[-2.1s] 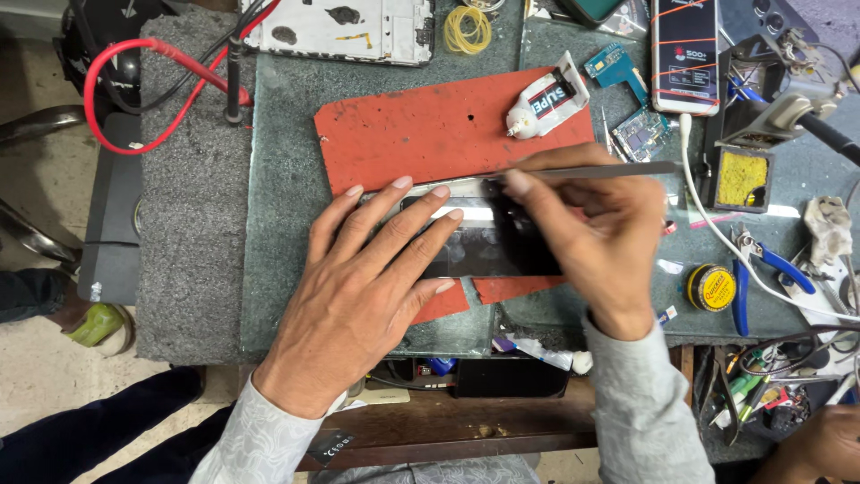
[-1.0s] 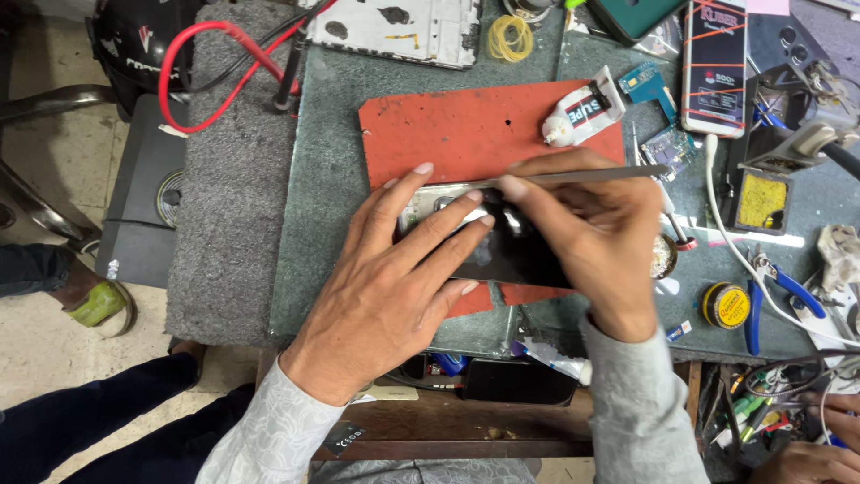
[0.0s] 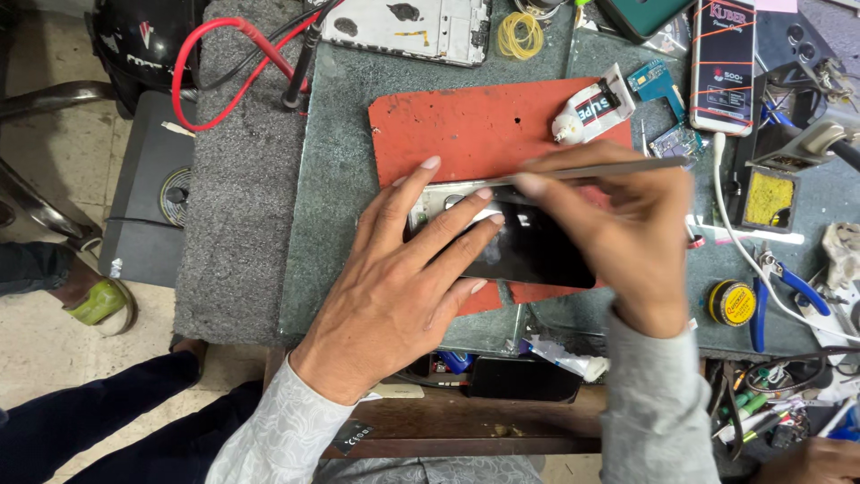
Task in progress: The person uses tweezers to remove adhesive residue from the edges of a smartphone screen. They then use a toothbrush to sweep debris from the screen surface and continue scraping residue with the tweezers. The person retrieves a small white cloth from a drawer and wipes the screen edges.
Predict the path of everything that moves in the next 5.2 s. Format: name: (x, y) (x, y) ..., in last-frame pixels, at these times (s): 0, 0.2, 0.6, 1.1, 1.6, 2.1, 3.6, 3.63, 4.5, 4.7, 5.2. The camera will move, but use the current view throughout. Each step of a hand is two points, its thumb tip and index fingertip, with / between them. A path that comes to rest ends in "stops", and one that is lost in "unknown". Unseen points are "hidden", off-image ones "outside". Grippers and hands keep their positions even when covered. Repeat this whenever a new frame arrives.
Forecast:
metal tweezers: (594, 169) (677, 181) (676, 232) (698, 246) (685, 243) (668, 242) (659, 242) (658, 242) (626, 242) (624, 194) (530, 166)
left hand: (478, 294)/(488, 228) (480, 293)/(493, 228) (495, 215)/(491, 180) (513, 176)/(496, 166) (423, 144)/(411, 116) (514, 185)/(489, 173) (518, 174)/(510, 147) (522, 164)/(513, 140) (427, 269)/(427, 254) (408, 268)/(412, 203) (445, 276)/(448, 204)
right hand: (528, 183)/(534, 168) (599, 180)/(611, 171) (622, 217)/(642, 201) (648, 223)/(659, 219) (633, 220)/(644, 216) (620, 224)/(634, 208) (609, 226)/(623, 208) (610, 226)/(623, 209) (569, 246)/(577, 230) (570, 190)/(574, 181) (475, 184)/(477, 173)

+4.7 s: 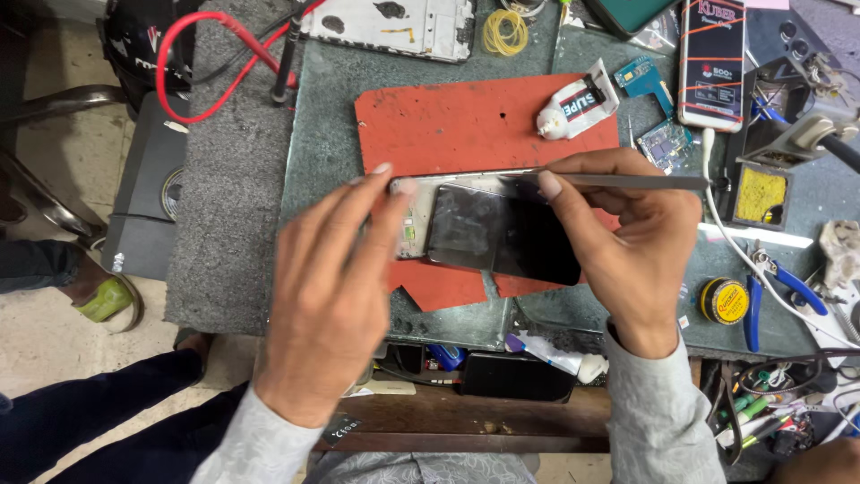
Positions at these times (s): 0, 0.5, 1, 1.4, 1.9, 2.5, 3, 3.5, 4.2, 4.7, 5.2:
metal tweezers: (605, 180) (510, 152) (531, 152) (613, 154) (579, 165) (525, 170) (585, 166) (487, 234) (468, 226) (520, 226) (541, 228)
left hand: (389, 252)/(391, 187) (428, 263)/(430, 190) (426, 265)/(434, 207) (425, 265)/(435, 208) (423, 262)/(435, 211) (426, 263)/(435, 210) (424, 264)/(433, 211) (417, 266)/(432, 210) (420, 264)/(429, 216) (424, 261)/(436, 205) (420, 263)/(440, 206)
right hand: (552, 177)/(556, 168) (456, 171)/(458, 160) (474, 171)/(479, 161) (540, 157)/(546, 147) (519, 160)/(523, 162) (476, 181)/(484, 172) (518, 162)/(525, 151) (453, 216)/(458, 198) (435, 214)/(438, 191) (482, 208)/(491, 191) (501, 204)/(510, 194)

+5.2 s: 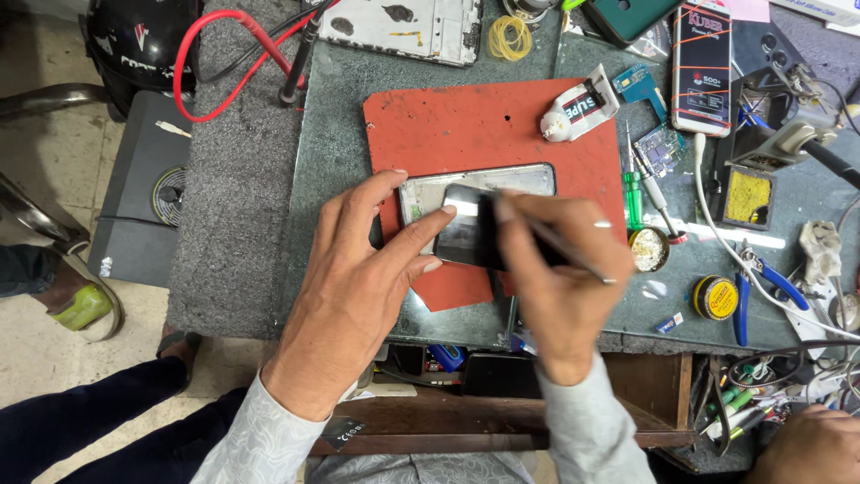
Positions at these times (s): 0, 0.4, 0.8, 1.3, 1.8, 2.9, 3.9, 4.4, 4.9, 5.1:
metal tweezers: (547, 234) (554, 230) (495, 231) (617, 232) (612, 242) (592, 240) (608, 245) (564, 339) (606, 244) (555, 228)
left hand: (429, 268)/(450, 213) (432, 269)/(449, 215) (436, 270)/(450, 216) (434, 272)/(450, 217) (436, 271)/(450, 216) (437, 270)/(455, 212) (439, 274)/(455, 217) (459, 317)/(470, 270) (464, 289)/(468, 229) (476, 288)/(462, 234)
right hand: (507, 210)/(517, 200) (511, 211)/(517, 193) (468, 227)/(471, 209) (582, 206)/(594, 200) (579, 212)/(590, 206) (568, 208)/(576, 200) (583, 216)/(594, 205) (507, 330)/(518, 316) (558, 231)/(569, 210) (523, 220)/(529, 200)

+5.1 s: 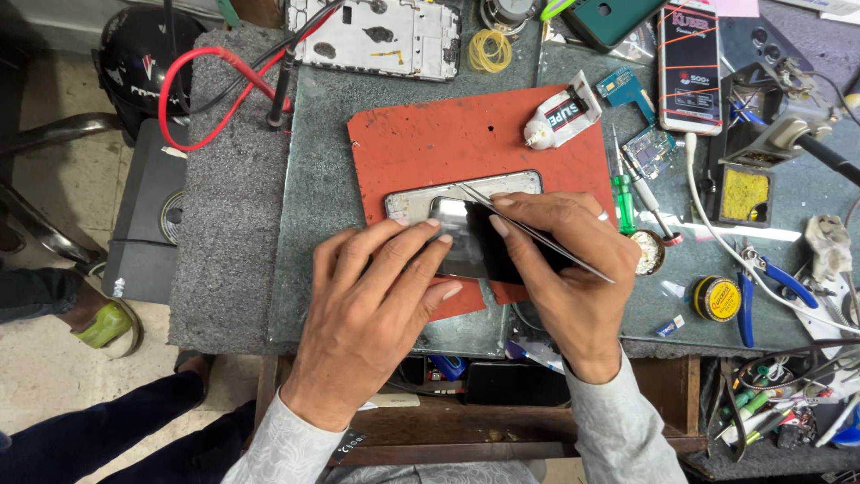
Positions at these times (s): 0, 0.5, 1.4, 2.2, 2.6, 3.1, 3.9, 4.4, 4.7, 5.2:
metal tweezers: (535, 233) (526, 236) (499, 272) (485, 277) (486, 275) (481, 272) (598, 278) (659, 153) (614, 130) (614, 130)
green and purple toothbrush: (556, 8) (556, 8) (556, 8) (556, 8) (556, 8) (556, 8) (556, 8) (556, 8) (556, 8) outside
left hand: (460, 295)/(443, 243) (456, 289)/(445, 242) (444, 199)/(439, 179) (450, 180)/(432, 174) (409, 134)/(385, 122) (423, 179)/(419, 147) (422, 259)/(431, 237) (383, 277)/(381, 250) (424, 285)/(418, 248) (490, 319)/(485, 247)
right hand: (504, 226)/(507, 206) (493, 227)/(492, 207) (451, 290)/(465, 248) (459, 281)/(462, 256) (458, 285)/(460, 260) (455, 282)/(462, 257) (631, 298)/(650, 250) (737, 209)/(740, 196) (741, 127)/(739, 110) outside

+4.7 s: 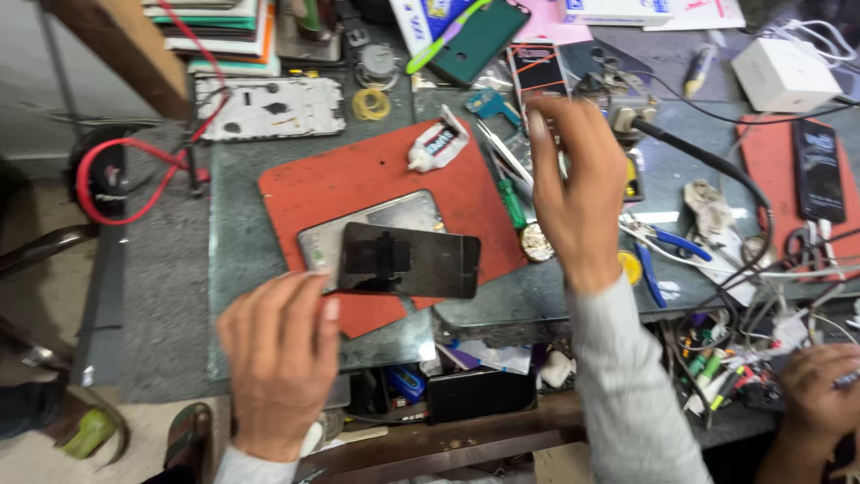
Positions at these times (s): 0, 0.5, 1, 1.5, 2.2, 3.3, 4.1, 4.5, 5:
green and purple toothbrush: (451, 30) (417, 34) (413, 186) (462, 180) (367, 199) (401, 192) (367, 214) (441, 193) (473, 198)
left hand: (335, 304)/(320, 273) (399, 321)/(379, 260) (394, 313)/(376, 254) stops
right hand: (538, 121)/(532, 110) (385, 26)/(409, 18) (446, 185)/(432, 165) (489, 182)/(476, 164) (385, 200)/(381, 180) (422, 189)/(426, 180) (401, 215)/(402, 202) (465, 202)/(467, 191) (490, 205)/(498, 200)

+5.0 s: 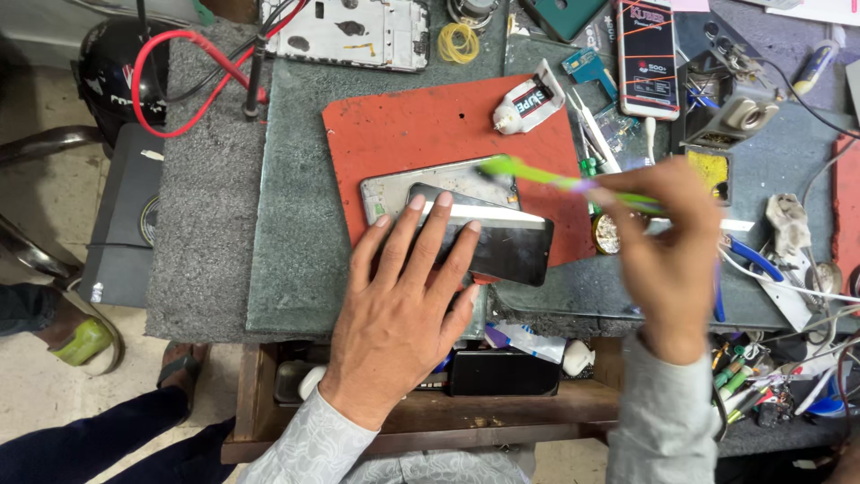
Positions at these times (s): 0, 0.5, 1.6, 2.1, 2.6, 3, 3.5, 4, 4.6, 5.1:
metal tweezers: (591, 132) (591, 132) hidden hidden (684, 133) (631, 109) (664, 209) (593, 242) (578, 241) (566, 235)
green and purple toothbrush: (582, 186) (653, 141) (614, 117) (630, 122) stops
silver smartphone body frame: (438, 196) (438, 196) (453, 199) (457, 208) stops
left hand: (473, 291)/(472, 226) (480, 298)/(476, 230) (470, 299)/(464, 201) (486, 302)/(458, 213) (489, 305)/(465, 216) (491, 301)/(468, 214) (491, 297)/(467, 213) (505, 308)/(471, 213) (502, 297)/(472, 209) (498, 294)/(474, 210)
right hand: (595, 197)/(607, 193) (680, 171)/(687, 155) (603, 130)/(610, 104) (624, 90)/(634, 93) (717, 83)/(719, 57) (622, 138)/(631, 74) (619, 194)/(620, 149) (552, 224)/(564, 214) (541, 224)/(553, 222) (534, 219)/(544, 214)

